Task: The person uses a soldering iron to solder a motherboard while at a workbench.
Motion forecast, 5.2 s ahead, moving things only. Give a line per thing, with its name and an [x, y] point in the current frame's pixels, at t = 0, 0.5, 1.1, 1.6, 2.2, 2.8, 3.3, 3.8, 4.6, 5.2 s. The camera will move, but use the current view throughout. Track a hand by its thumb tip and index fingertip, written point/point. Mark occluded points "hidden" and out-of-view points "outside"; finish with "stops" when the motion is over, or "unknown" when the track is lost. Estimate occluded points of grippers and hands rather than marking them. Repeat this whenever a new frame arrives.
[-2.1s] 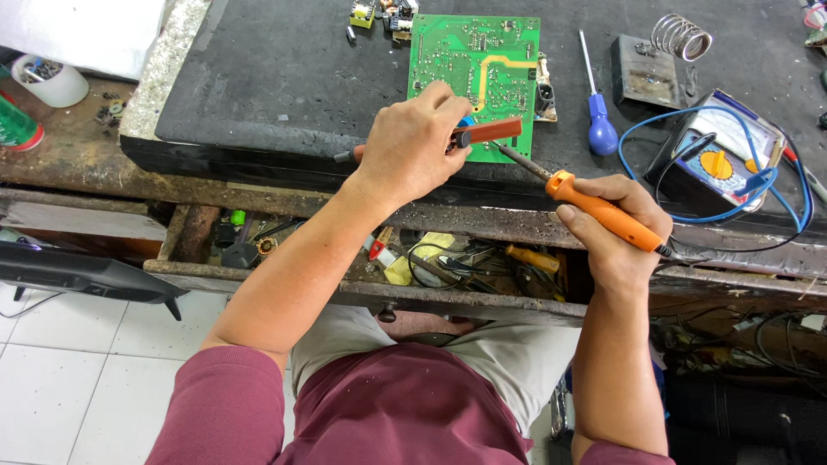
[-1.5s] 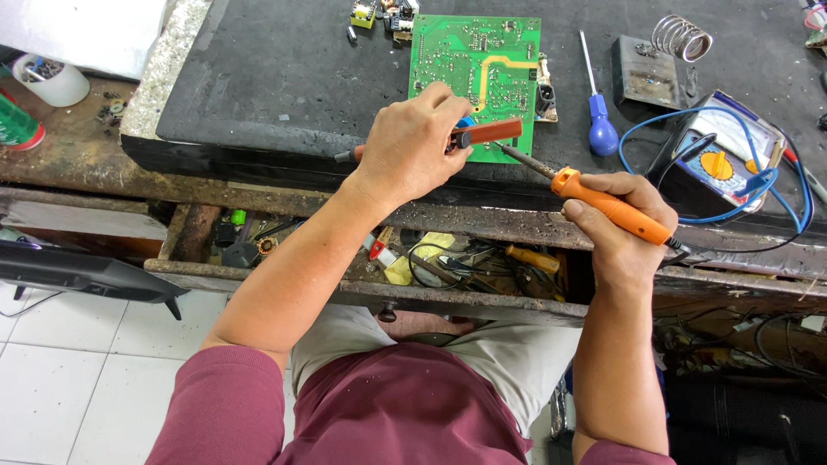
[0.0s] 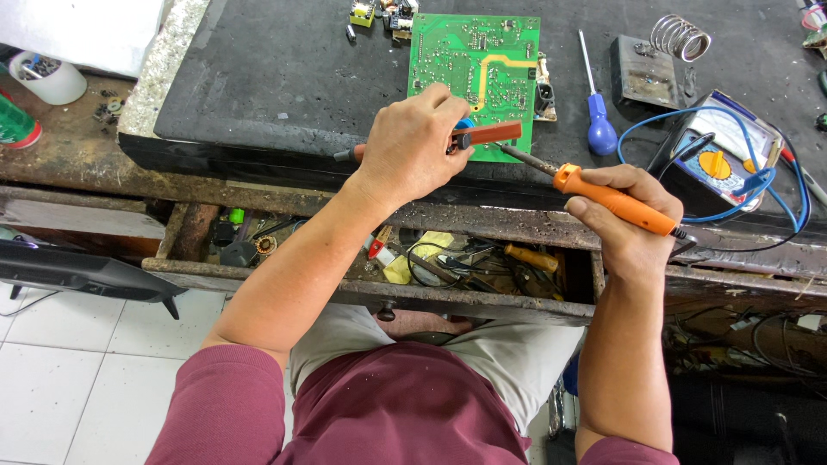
orange soldering iron: [594, 194] [592, 196] [569, 216] [567, 217] [569, 217] [573, 215] [572, 216] [578, 209] [568, 208] [563, 211]
red and black desoldering pump: [439, 141] [440, 141] [440, 141] [301, 87] [386, 138] [391, 134] [390, 135] [395, 132] [392, 130] [438, 94]
blue solder wire spool: [464, 125] [464, 125] [465, 125] [335, 80] [315, 91] stops
left hand: [471, 149]/[464, 116] [472, 150]/[464, 115] [472, 147]/[464, 115] [345, 92]/[320, 68] [438, 158]/[398, 120] [440, 159]/[404, 114] [439, 158]/[403, 116] [437, 160]/[405, 120] [425, 130]/[409, 111] [456, 102]/[463, 96]
right hand: [570, 203]/[590, 180] [567, 204]/[588, 182] [541, 217]/[558, 202] [541, 219]/[560, 204] [554, 215]/[577, 198] [555, 216]/[580, 198] [553, 217]/[576, 200] [557, 209]/[580, 192] [546, 210]/[562, 195] [539, 215]/[562, 201]

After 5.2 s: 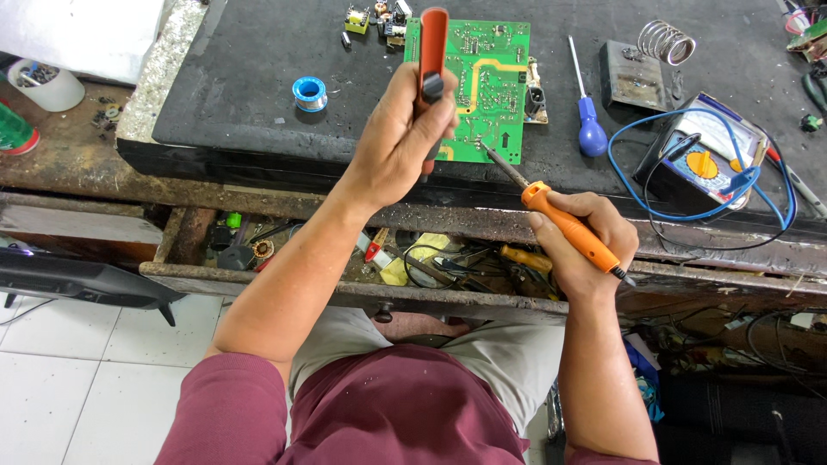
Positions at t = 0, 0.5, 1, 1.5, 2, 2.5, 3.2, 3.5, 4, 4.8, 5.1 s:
orange soldering iron: [554, 212] [558, 211] [557, 212] [557, 214] [556, 213] [602, 240] [574, 212] [572, 215] [567, 213] [560, 216] [541, 230]
red and black desoldering pump: [430, 98] [447, 78] [446, 67] [457, 63] [463, 63] [480, 98] [416, 149] stops
left hand: [448, 105]/[455, 100] [458, 81]/[467, 59] [462, 66]/[467, 51] [474, 58]/[477, 43] [480, 56]/[482, 43] [498, 128]/[492, 127] [450, 148]/[433, 120] [456, 157]/[427, 127] stops
right hand: [531, 216]/[554, 202] [538, 215]/[558, 200] [536, 216]/[557, 200] [536, 218]/[557, 202] [535, 218]/[555, 203] [587, 242]/[611, 228] [559, 214]/[582, 199] [554, 218]/[579, 201] [550, 219]/[574, 201] [541, 221]/[561, 206] [525, 234]/[544, 222]

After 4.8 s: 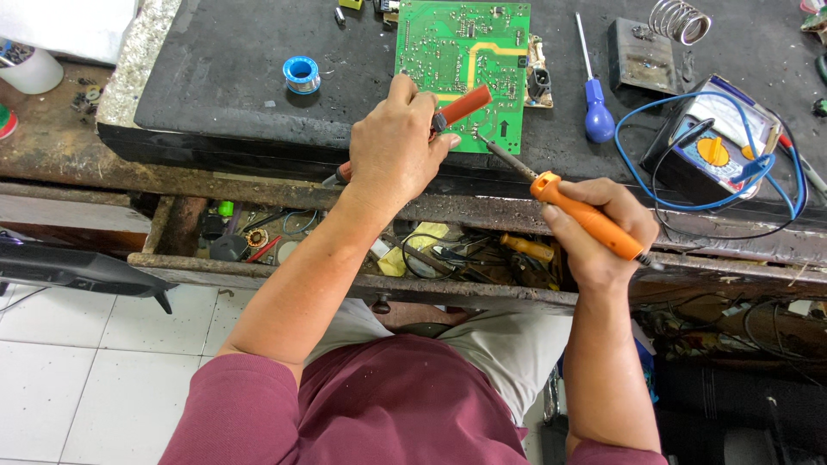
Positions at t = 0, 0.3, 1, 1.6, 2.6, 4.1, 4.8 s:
orange soldering iron: [566, 204] [546, 218] [544, 220] [568, 205] [569, 206] [603, 120] [599, 152]
right hand: [547, 209]/[567, 193] [529, 222]/[549, 210] [523, 226]/[544, 212] [548, 213]/[567, 193] [558, 207]/[576, 194] [586, 131]/[594, 113] [579, 164]/[595, 138]

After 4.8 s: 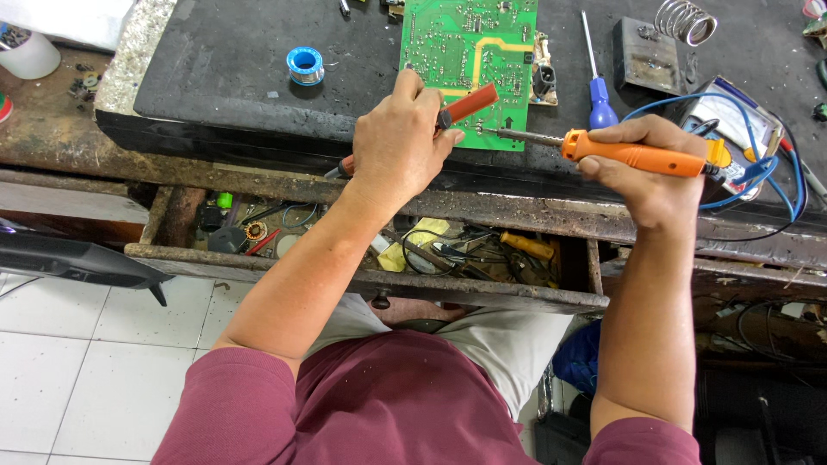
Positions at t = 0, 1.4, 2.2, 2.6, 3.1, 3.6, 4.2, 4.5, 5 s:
orange soldering iron: [602, 151] [567, 201] [571, 195] [571, 196] [570, 196] [596, 202] [581, 194] [577, 194] [573, 197]
red and black desoldering pump: [419, 130] [454, 49] [464, 30] [463, 30] [474, 35] [452, 82] [408, 81] [415, 44] [437, 57]
left hand: [461, 136]/[435, 110] [477, 56]/[478, 25] [483, 24]/[488, 1] [480, 23]/[484, 9] [496, 40]/[499, 14] [476, 113]/[487, 104] [414, 71]/[428, 57] [434, 46]/[438, 28] [458, 63]/[462, 51]
right hand: [582, 163]/[598, 137] [545, 202]/[564, 186] [549, 195]/[568, 178] [548, 195]/[567, 178] [548, 197]/[569, 181] [585, 202]/[609, 189] [566, 195]/[586, 178] [562, 195]/[582, 179] [558, 198]/[580, 182]

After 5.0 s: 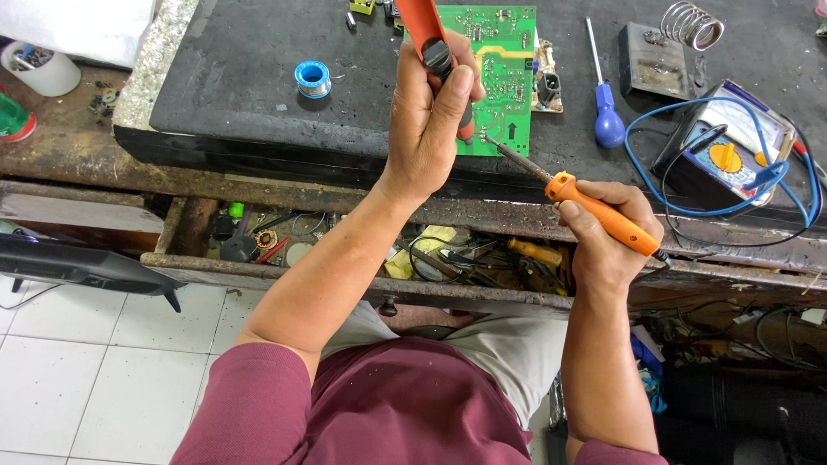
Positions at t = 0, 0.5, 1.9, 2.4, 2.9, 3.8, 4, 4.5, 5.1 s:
left hand: [462, 74]/[466, 62] [460, 77]/[465, 63] [472, 76]/[472, 65] [473, 78]/[476, 66] [473, 76]/[474, 61] [474, 76]/[475, 62] [474, 76]/[475, 62] [474, 77]/[474, 65] [476, 67]/[479, 48]
right hand: [566, 203]/[588, 188] [564, 204]/[587, 189] [559, 208]/[581, 195] [558, 209]/[581, 195] [556, 213]/[579, 196] stops

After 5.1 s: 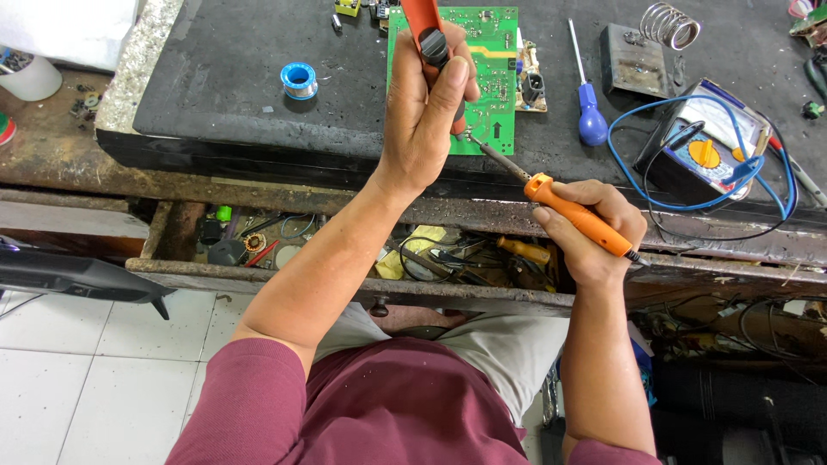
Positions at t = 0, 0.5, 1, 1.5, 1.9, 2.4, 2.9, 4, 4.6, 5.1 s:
orange soldering iron: [558, 203] [559, 203] [560, 204] [577, 199] [573, 198] [571, 201] [566, 204] [578, 180] stops
red and black desoldering pump: [437, 62] [438, 57] [451, 57] [438, 80] [413, 133] [420, 80] [435, 87] [433, 74] stops
left hand: [459, 66]/[462, 48] [453, 50]/[456, 43] [469, 55]/[474, 45] [463, 111]/[475, 80] [411, 117]/[440, 149] [445, 85]/[445, 74] [462, 94]/[463, 72] [457, 81]/[460, 69] stops
right hand: [537, 210]/[559, 193] [538, 213]/[561, 194] [539, 213]/[561, 194] [564, 197]/[584, 186] [559, 197]/[582, 181] [556, 202]/[576, 188] [553, 206]/[569, 191] [567, 186]/[576, 172] stops

